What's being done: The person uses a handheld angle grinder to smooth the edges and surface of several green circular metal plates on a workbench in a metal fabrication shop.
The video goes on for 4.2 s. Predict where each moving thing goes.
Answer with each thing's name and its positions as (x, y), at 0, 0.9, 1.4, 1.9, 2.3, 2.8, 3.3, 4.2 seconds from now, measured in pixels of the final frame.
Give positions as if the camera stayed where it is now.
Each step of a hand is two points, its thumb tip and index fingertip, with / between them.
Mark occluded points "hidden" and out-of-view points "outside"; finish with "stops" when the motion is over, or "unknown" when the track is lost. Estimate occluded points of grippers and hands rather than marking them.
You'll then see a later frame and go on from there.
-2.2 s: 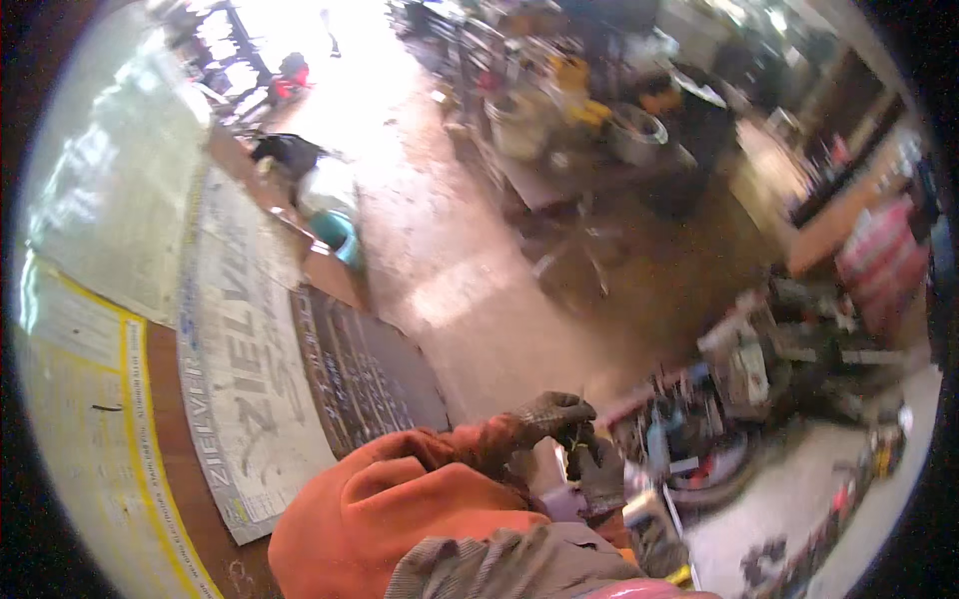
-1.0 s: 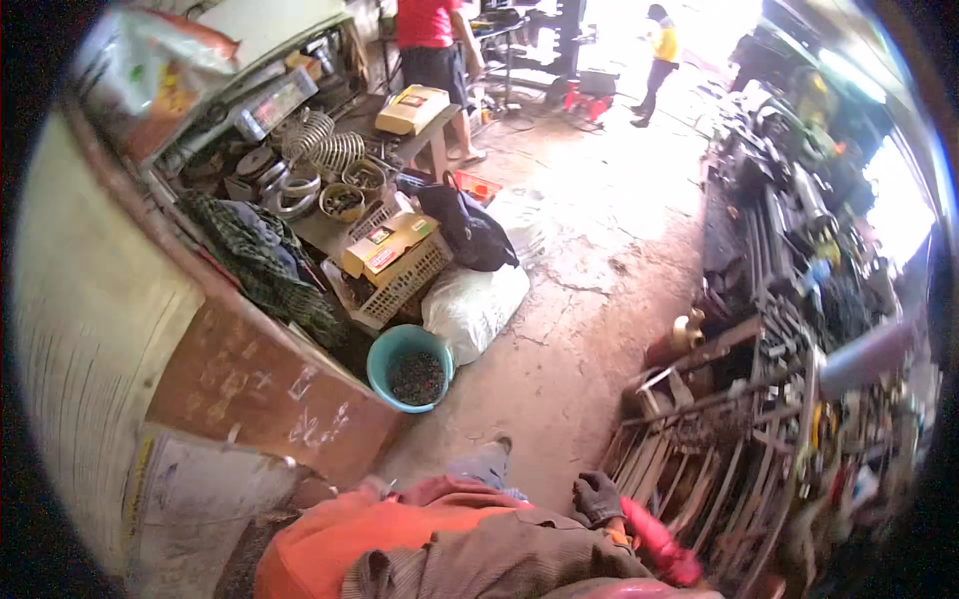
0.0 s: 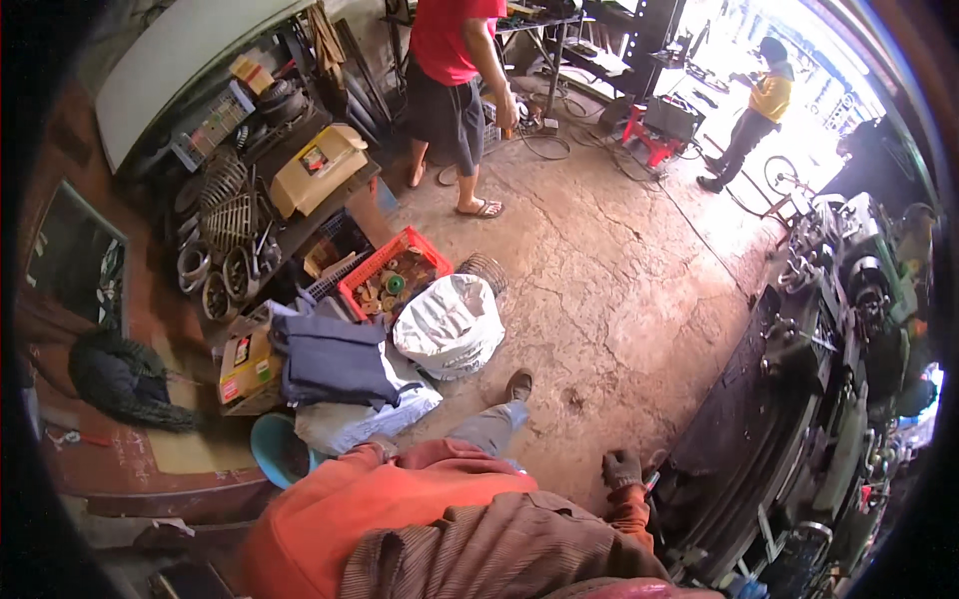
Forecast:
small white stick: hidden hidden hidden hidden hidden (516, 188) (441, 157) (510, 235)
left hand: (402, 444)/(396, 444) (470, 284)/(472, 291) (445, 175)/(444, 185) (489, 57)/(488, 60) (450, 179)/(455, 183) (529, 184)/(529, 192) (447, 152)/(449, 164) (517, 232)/(521, 238)
right hand: (604, 455)/(603, 456) (629, 279)/(636, 288) (553, 139)/(555, 146) (542, 103)/(543, 108) (584, 127)/(586, 131) (536, 100)/(538, 106) (584, 104)/(587, 108) (537, 132)/(540, 134)

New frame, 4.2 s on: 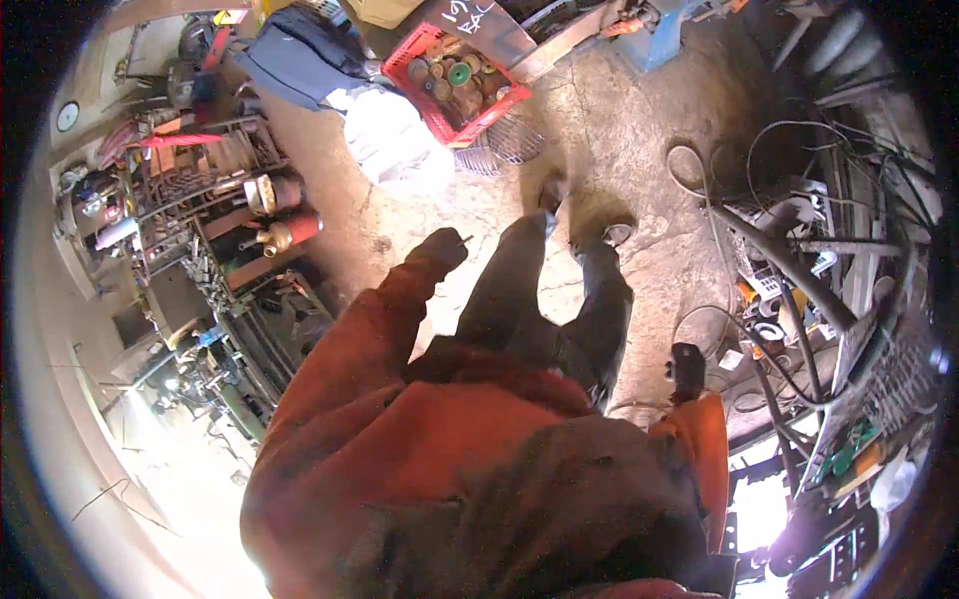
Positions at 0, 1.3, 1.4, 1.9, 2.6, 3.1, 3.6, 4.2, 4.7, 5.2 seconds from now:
orange and black angle grinder: hidden hidden hidden (858, 535) (881, 468) (844, 546) (740, 598) outside outside outside
left hand: (461, 251)/(456, 253) (544, 148)/(531, 159) (560, 153)/(551, 162) unknown
right hand: (680, 346)/(678, 348) (599, 339)/(600, 342) (597, 341)/(597, 343) (734, 451)/(732, 447) (868, 432)/(863, 436) (845, 498)/(840, 509) (743, 538)/(737, 541) outside outside (734, 585)/(742, 575)

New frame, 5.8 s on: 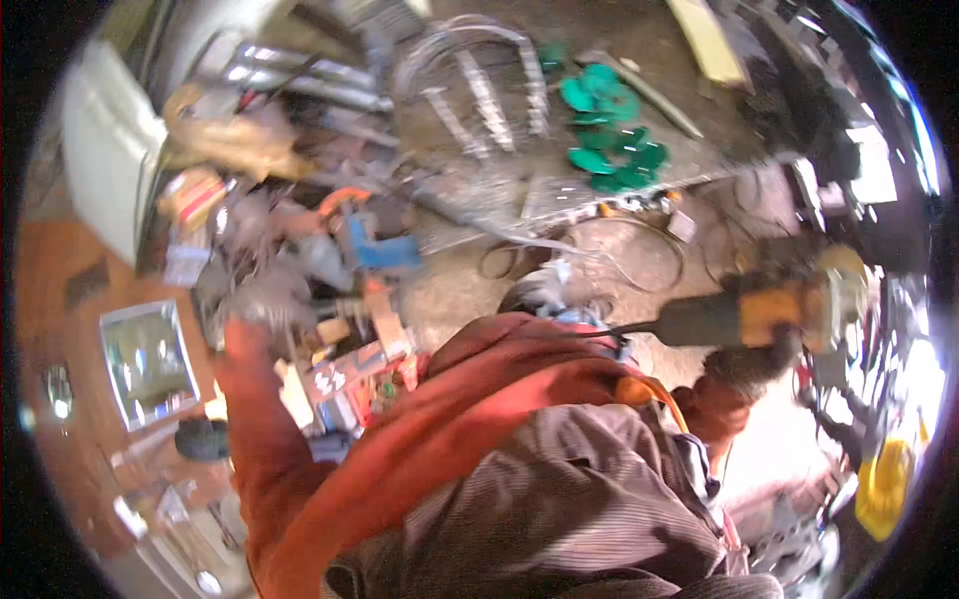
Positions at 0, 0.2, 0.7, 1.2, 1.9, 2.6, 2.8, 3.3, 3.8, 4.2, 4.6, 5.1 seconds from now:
orange and black angle grinder: (767, 314) (762, 307) (780, 312) (726, 304) (722, 277) (694, 299) (700, 291) (679, 285) (691, 276) (674, 280) (713, 278) (690, 265)
green circular metal plate: hidden hidden hidden hidden (635, 150) (662, 204) (655, 204) (650, 206) stops
left hand: (328, 312)/(310, 286) (522, 315)/(525, 275) (692, 370)/(688, 347) (645, 360)/(652, 319) (632, 152)/(629, 150) (669, 193)/(675, 184) (659, 199)/(658, 191) (658, 200)/(654, 194) (655, 199)/(655, 197) (660, 201)/(652, 196) (658, 198)/(651, 191) (654, 195)/(651, 188)
right hand: (773, 323)/(781, 287) (765, 316)/(760, 255) (734, 296)/(749, 292) (723, 314)/(730, 311) (656, 309)/(706, 296) (660, 323)/(645, 287) (667, 316)/(645, 277) (652, 306)/(635, 269) (668, 300)/(640, 268) (650, 304)/(632, 268) (639, 295)/(692, 295) (613, 293)/(678, 285)

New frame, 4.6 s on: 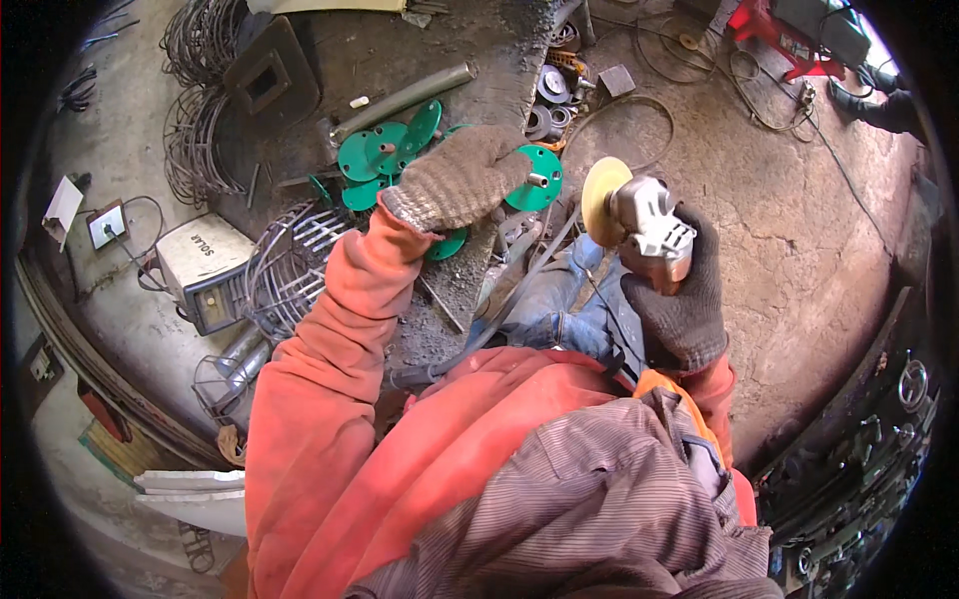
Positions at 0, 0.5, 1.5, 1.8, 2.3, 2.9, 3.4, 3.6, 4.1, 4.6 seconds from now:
orange and black angle grinder: (653, 237) (617, 238) (607, 235) (606, 233) (603, 236) (603, 233) (605, 240) (604, 235) (669, 246) (622, 273)
green circular metal plate: (532, 178) (529, 182) (528, 184) (528, 184) (526, 185) (524, 185) (527, 186) (524, 185) (533, 171) (508, 189)
left hand: (530, 167)/(525, 156) (523, 170)/(521, 154) (527, 170)/(520, 152) (526, 176)/(524, 157) (521, 172)/(518, 158) (521, 177)/(516, 158) (523, 172)/(517, 156) (526, 172)/(520, 159) (501, 186)/(534, 158) (502, 185)/(510, 142)
right hand: (623, 272)/(675, 207) (600, 293)/(650, 215) (600, 289)/(641, 213) (596, 294)/(642, 212) (601, 292)/(640, 211) (604, 290)/(640, 208) (602, 293)/(639, 211) (603, 292)/(638, 211) (643, 293)/(700, 233) (607, 329)/(654, 257)

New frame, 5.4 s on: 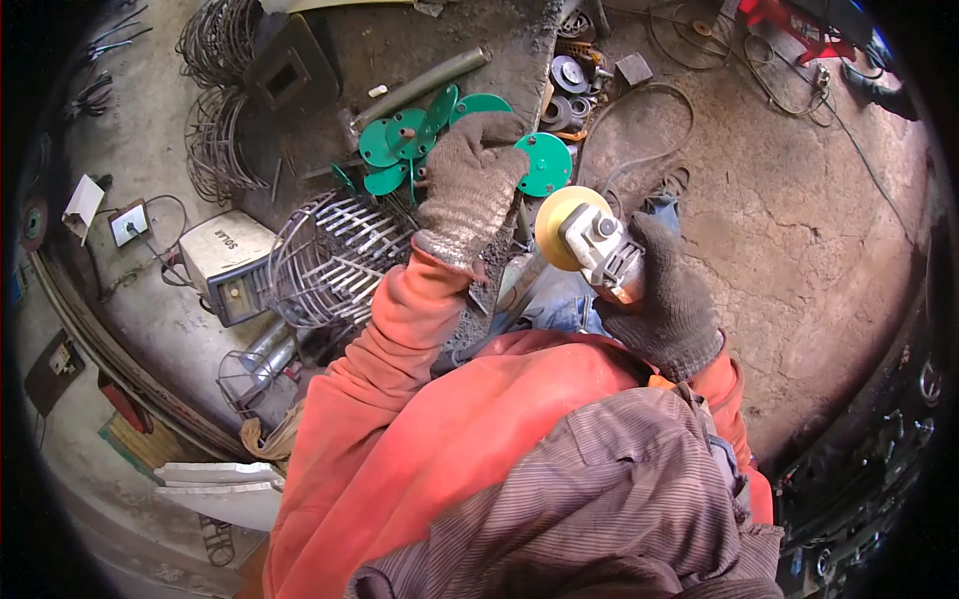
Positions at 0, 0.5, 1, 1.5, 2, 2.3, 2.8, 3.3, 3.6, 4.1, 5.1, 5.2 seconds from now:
orange and black angle grinder: (599, 250) (596, 240) (587, 248) (660, 245) (670, 257) (647, 248) (638, 249) (637, 247) (636, 247) (642, 245) (643, 251) (632, 253)
green circular metal plate: (541, 165) (542, 165) (543, 165) (536, 206) (546, 215) (555, 231) (549, 235) (550, 232) (550, 233) (549, 229) (520, 156) (528, 160)
left hand: (526, 155)/(510, 128) (528, 159)/(513, 129) (529, 158)/(516, 129) (525, 193)/(534, 161) (540, 207)/(552, 187) (547, 215)/(553, 199) (544, 219)/(540, 206) (546, 213)/(543, 204) (549, 212)/(546, 203) (546, 211)/(543, 202) (504, 153)/(503, 170) (513, 156)/(509, 181)
right hand: (605, 309)/(635, 221) (606, 300)/(630, 216) (597, 297)/(621, 210) (641, 304)/(697, 224) (647, 312)/(705, 236) (637, 311)/(685, 230) (633, 308)/(674, 229) (631, 304)/(669, 223) (632, 306)/(670, 225) (635, 302)/(675, 224) (630, 304)/(678, 229) (624, 307)/(670, 228)

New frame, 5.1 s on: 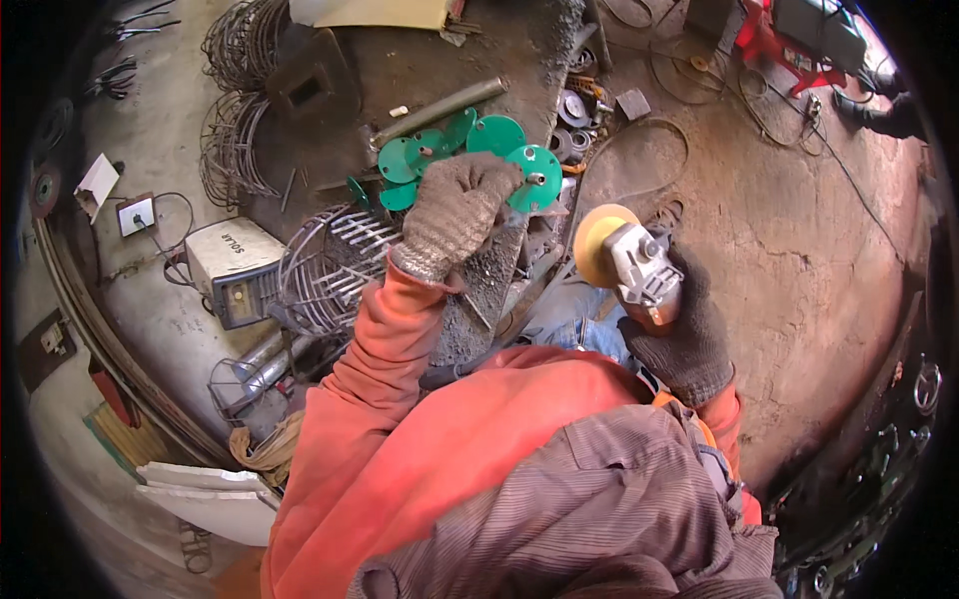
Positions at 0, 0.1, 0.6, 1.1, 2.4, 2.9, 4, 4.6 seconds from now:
orange and black angle grinder: (640, 270) (629, 271) (622, 266) (624, 264) (624, 263) (646, 262) (610, 256) (610, 252)
green circular metal plate: (532, 178) (540, 182) (552, 191) (554, 191) (564, 193) (468, 45) stops
green circular metal plate: (494, 139) (494, 139) (494, 139) (494, 139) (494, 139) (494, 139) (544, 190) (546, 191)
left hand: (516, 176)/(514, 193) (524, 179)/(518, 203) (537, 192)/(530, 219) (542, 190)/(533, 220) (550, 195)/(545, 213) (485, 105)/(474, 81) (539, 178)/(530, 181) (542, 180)/(532, 183)
right hand: (627, 320)/(672, 248) (622, 323)/(664, 248) (618, 321)/(657, 245) (617, 320)/(657, 242) (622, 315)/(658, 239) (632, 318)/(677, 245) (612, 312)/(644, 229) (609, 309)/(639, 226)

